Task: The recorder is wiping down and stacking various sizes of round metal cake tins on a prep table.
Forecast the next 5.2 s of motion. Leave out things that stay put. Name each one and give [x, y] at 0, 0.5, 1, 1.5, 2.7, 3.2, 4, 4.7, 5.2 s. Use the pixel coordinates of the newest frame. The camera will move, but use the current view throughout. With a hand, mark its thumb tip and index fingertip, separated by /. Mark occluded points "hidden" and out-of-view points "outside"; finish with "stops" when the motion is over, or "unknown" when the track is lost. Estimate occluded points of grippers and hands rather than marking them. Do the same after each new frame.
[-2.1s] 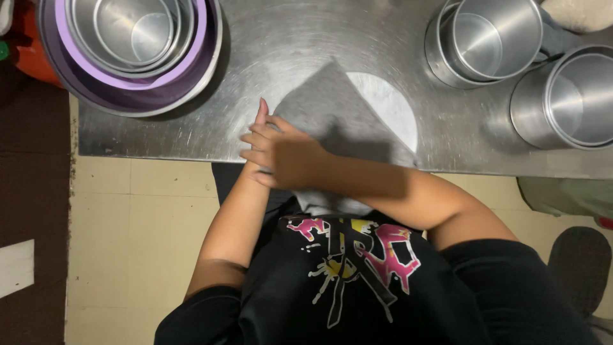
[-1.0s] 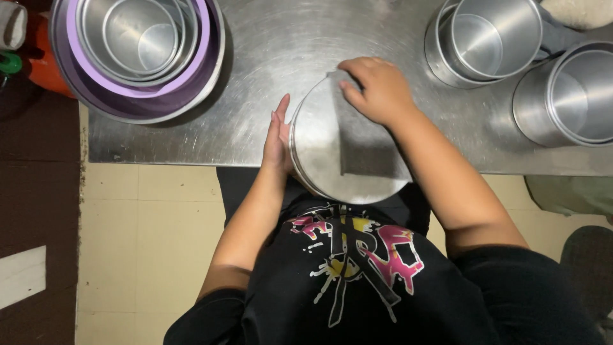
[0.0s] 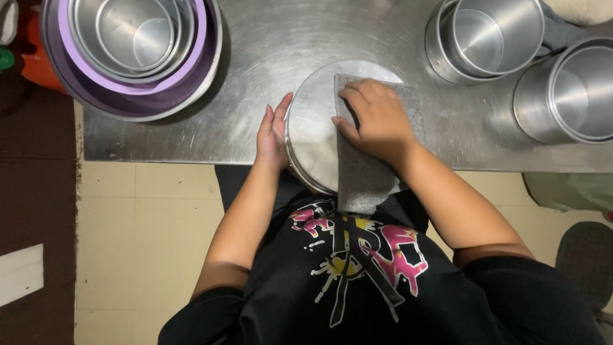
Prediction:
large round metal cake tin: [351, 129] [347, 125] [353, 131] [351, 126] [344, 143] [350, 148] [348, 140] [354, 145] [358, 143]
grey wiping cloth: [375, 139] [374, 136] [344, 121] [351, 113] [348, 123] [342, 140] [345, 127] [383, 161] [385, 174]
left hand: [266, 106]/[293, 93] [263, 104]/[300, 97] [264, 108]/[281, 98] [270, 107]/[302, 102] [267, 105]/[306, 107] [264, 105]/[304, 104] [280, 109]/[302, 107] [294, 113]/[320, 117] [291, 112]/[313, 115]
right hand: [338, 122]/[343, 94] [329, 115]/[325, 80] [262, 125]/[284, 120] [307, 52]/[320, 62] [285, 88]/[311, 98] [272, 165]/[294, 152] [276, 106]/[299, 108] [384, 100]/[389, 83] [370, 142]/[387, 108]

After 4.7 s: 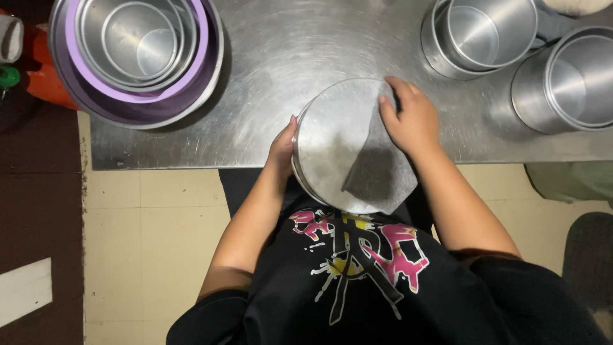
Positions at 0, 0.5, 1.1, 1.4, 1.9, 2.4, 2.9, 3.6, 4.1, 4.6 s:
large round metal cake tin: [354, 146] [358, 144] [356, 133] [356, 134] [353, 139] [353, 139] [352, 139] [351, 137] [356, 146] [352, 147]
grey wiping cloth: [383, 161] [385, 174] [391, 156] [391, 142] [353, 135] [343, 135] [366, 129] [358, 122] [352, 140] [357, 129]
left hand: [294, 117]/[320, 120] [291, 116]/[313, 118] [286, 116]/[312, 115] [289, 115]/[315, 115] [277, 112]/[312, 108] [259, 113]/[303, 108] [266, 120]/[305, 112] [259, 116]/[305, 112] [270, 117]/[294, 110] [282, 113]/[312, 112]
right hand: [381, 100]/[386, 83] [369, 143]/[385, 108] [401, 97]/[398, 81] [376, 80]/[386, 86] [272, 122]/[297, 112] [263, 116]/[293, 114] [335, 66]/[355, 81] [279, 100]/[307, 99] [274, 189]/[296, 164] [296, 89]/[318, 97]

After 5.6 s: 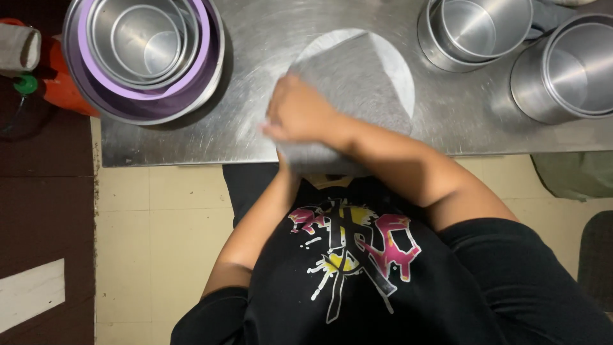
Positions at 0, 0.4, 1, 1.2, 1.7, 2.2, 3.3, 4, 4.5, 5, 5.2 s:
large round metal cake tin: [347, 98] [336, 98] [341, 97] [340, 98] [338, 100] [338, 100] [338, 101] [338, 102] [337, 113] [343, 114] [343, 116]
grey wiping cloth: [345, 105] [351, 102] [365, 104] [367, 99] [362, 101] [362, 102] [362, 103] [362, 104] [364, 115] [371, 112] [370, 117]
left hand: [288, 126]/[289, 110] [265, 112]/[293, 101] [278, 116]/[286, 98] [278, 116]/[286, 100] [269, 114]/[295, 102] [270, 116]/[295, 104] [267, 116]/[295, 105] [267, 116]/[295, 105] [272, 118]/[298, 109] [283, 123]/[301, 113] [274, 116]/[304, 110]
right hand: [264, 128]/[282, 118] [286, 94]/[285, 82] [341, 44]/[346, 30] [341, 51]/[345, 54] [320, 72]/[326, 36] [322, 70]/[328, 38] [324, 71]/[329, 40] [325, 72]/[329, 41] [326, 94]/[319, 60] [335, 98]/[324, 65] [331, 105]/[319, 74]

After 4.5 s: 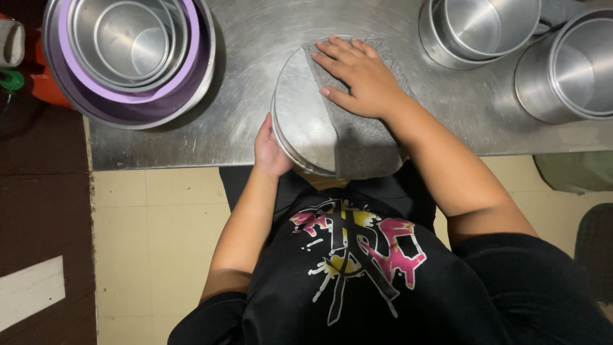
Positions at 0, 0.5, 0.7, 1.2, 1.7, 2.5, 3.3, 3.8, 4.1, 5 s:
large round metal cake tin: [335, 109] [342, 110] [342, 113] [333, 115] [342, 117] [341, 120] [341, 118] [338, 118] [335, 119] [337, 125]
grey wiping cloth: [364, 113] [371, 110] [371, 115] [356, 109] [332, 115] [353, 106] [350, 142] [321, 120] [329, 101] [364, 127]
left hand: [268, 115]/[296, 104] [280, 120]/[298, 108] [270, 113]/[301, 105] [264, 111]/[295, 105] [263, 121]/[282, 105] [273, 113]/[304, 109] [257, 122]/[285, 110] [254, 119]/[285, 109] [255, 115]/[293, 108] [260, 115]/[299, 111]
right hand: [324, 91]/[316, 54] [333, 95]/[322, 60] [330, 103]/[316, 69] [302, 62]/[313, 40] [252, 141]/[269, 126] [320, 45]/[333, 52] [284, 173]/[279, 129] [241, 127]/[270, 123] [259, 66]/[290, 73] [342, 93]/[342, 71]

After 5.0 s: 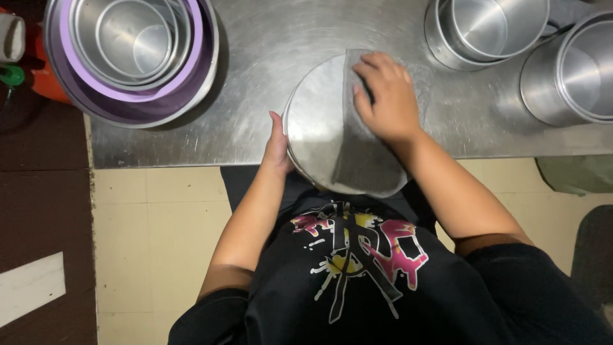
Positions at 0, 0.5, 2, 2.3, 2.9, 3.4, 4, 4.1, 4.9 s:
large round metal cake tin: [349, 125] [342, 121] [352, 128] [352, 127] [348, 129] [342, 126] [338, 131] [339, 130] [358, 123]
grey wiping cloth: [377, 127] [340, 132] [379, 144] [379, 148] [321, 136] [325, 118] [353, 114] [363, 123] [374, 134]
left hand: [270, 113]/[309, 110] [255, 171]/[250, 146] [282, 112]/[311, 109] [283, 113]/[317, 110] [270, 120]/[294, 113] [249, 112]/[285, 102] [251, 120]/[291, 109] [250, 120]/[292, 109] [256, 108]/[300, 100]
right hand: [356, 91]/[356, 69] [268, 182]/[267, 167] [363, 94]/[371, 61] [349, 136]/[352, 93] [244, 185]/[263, 166] [257, 106]/[279, 104] [326, 57]/[340, 66] [342, 65]/[350, 65] [301, 191]/[288, 169]

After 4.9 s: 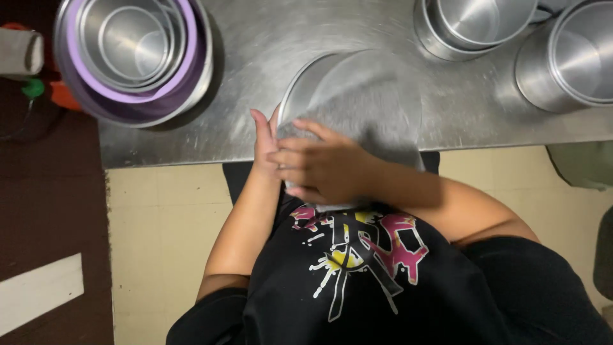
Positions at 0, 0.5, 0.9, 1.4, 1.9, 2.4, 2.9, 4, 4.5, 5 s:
large round metal cake tin: [349, 120] [349, 116] [412, 102] [343, 88] [289, 76] [352, 103] [323, 115] [335, 121] [384, 168] [378, 88]
grey wiping cloth: [362, 129] [404, 104] [399, 119] [391, 141] [368, 160] [405, 141] [369, 147] [388, 118] [308, 91] hidden
left hand: [248, 112]/[293, 102] [278, 229]/[324, 148] [375, 246]/[402, 193] [328, 143]/[321, 103] [280, 116]/[273, 82] [301, 172]/[299, 129] [331, 158]/[333, 111] [335, 204]/[334, 142] [339, 304]/[366, 269] [372, 208]/[416, 182]
right hand: [293, 190]/[279, 170] [432, 46]/[385, 33] [420, 73]/[390, 36] [371, 114]/[384, 41] [333, 109]/[338, 70] [341, 123]/[346, 74] [346, 78]/[322, 45] [358, 61]/[338, 15] [347, 88]/[325, 76] [341, 135]/[341, 128]

